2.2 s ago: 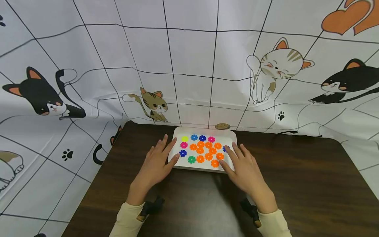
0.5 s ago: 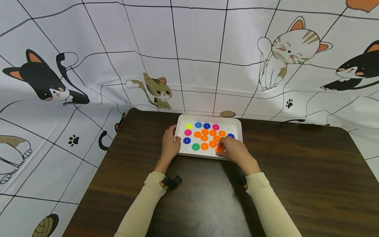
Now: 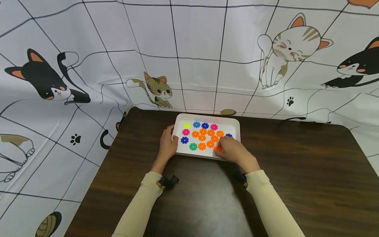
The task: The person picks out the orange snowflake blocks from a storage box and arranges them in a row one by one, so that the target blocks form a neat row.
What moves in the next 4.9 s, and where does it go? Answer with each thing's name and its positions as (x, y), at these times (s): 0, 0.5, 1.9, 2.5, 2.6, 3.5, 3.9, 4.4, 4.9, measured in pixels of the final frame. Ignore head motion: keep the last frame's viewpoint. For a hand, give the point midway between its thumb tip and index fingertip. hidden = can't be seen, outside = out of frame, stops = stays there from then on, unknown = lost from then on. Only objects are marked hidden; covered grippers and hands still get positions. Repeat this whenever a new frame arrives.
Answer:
orange snowflake block: (218, 149) (220, 145) (245, 135) (247, 134) (246, 135) (244, 139) stops
right hand: (216, 151) (217, 147) (242, 135) (244, 135) (244, 136) (241, 138) (242, 136) (234, 133) (222, 141)

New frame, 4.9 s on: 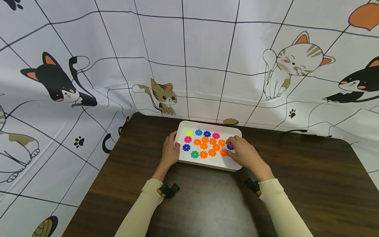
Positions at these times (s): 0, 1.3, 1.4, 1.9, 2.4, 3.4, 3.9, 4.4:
orange snowflake block: (223, 153) (223, 152) (223, 151) (225, 147) (231, 145) (247, 144) (252, 146) (254, 147)
right hand: (224, 149) (222, 152) (222, 151) (222, 149) (229, 146) (245, 145) (248, 146) (251, 146)

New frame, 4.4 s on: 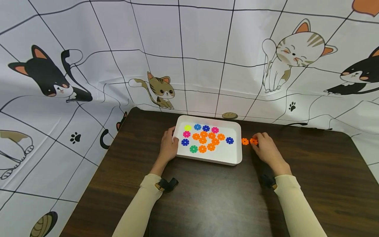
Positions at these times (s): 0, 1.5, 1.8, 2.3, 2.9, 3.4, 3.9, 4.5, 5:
orange snowflake block: (211, 147) (211, 147) (211, 147) (211, 147) (211, 147) (211, 148) (212, 148) (216, 144) (223, 142)
right hand: (250, 141) (242, 138) (235, 140) (222, 144) (212, 149) (209, 149) (209, 149) (213, 145) (220, 144)

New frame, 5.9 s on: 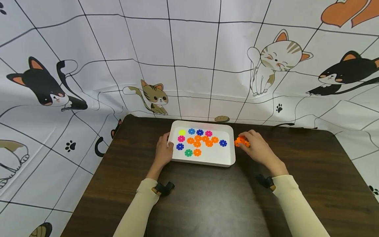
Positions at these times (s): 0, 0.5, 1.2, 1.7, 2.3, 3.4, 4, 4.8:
orange snowflake block: (240, 140) (247, 142) (253, 142) (254, 144) (254, 145) hidden (252, 145) (252, 145)
right hand: (237, 141) (243, 142) (248, 141) (249, 144) (249, 143) (235, 138) (222, 140) (209, 144)

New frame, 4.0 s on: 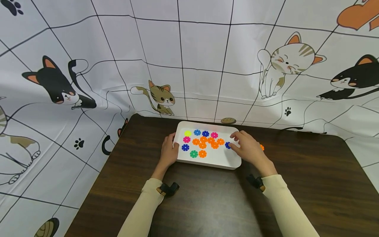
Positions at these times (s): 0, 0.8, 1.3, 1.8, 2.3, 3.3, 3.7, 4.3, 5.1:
orange snowflake block: (215, 145) (215, 145) (215, 145) (215, 146) (218, 147) (231, 143) (239, 142) (251, 144) (264, 148)
right hand: (228, 142) (215, 146) (212, 146) (213, 147) (215, 148) (227, 144) (235, 143) (246, 145) (260, 148)

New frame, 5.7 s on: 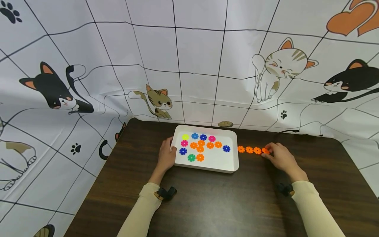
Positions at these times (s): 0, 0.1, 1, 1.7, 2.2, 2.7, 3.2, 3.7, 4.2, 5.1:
right hand: (261, 152) (261, 152) (260, 152) (250, 147) (242, 146) (231, 143) (223, 144) (217, 145) stops

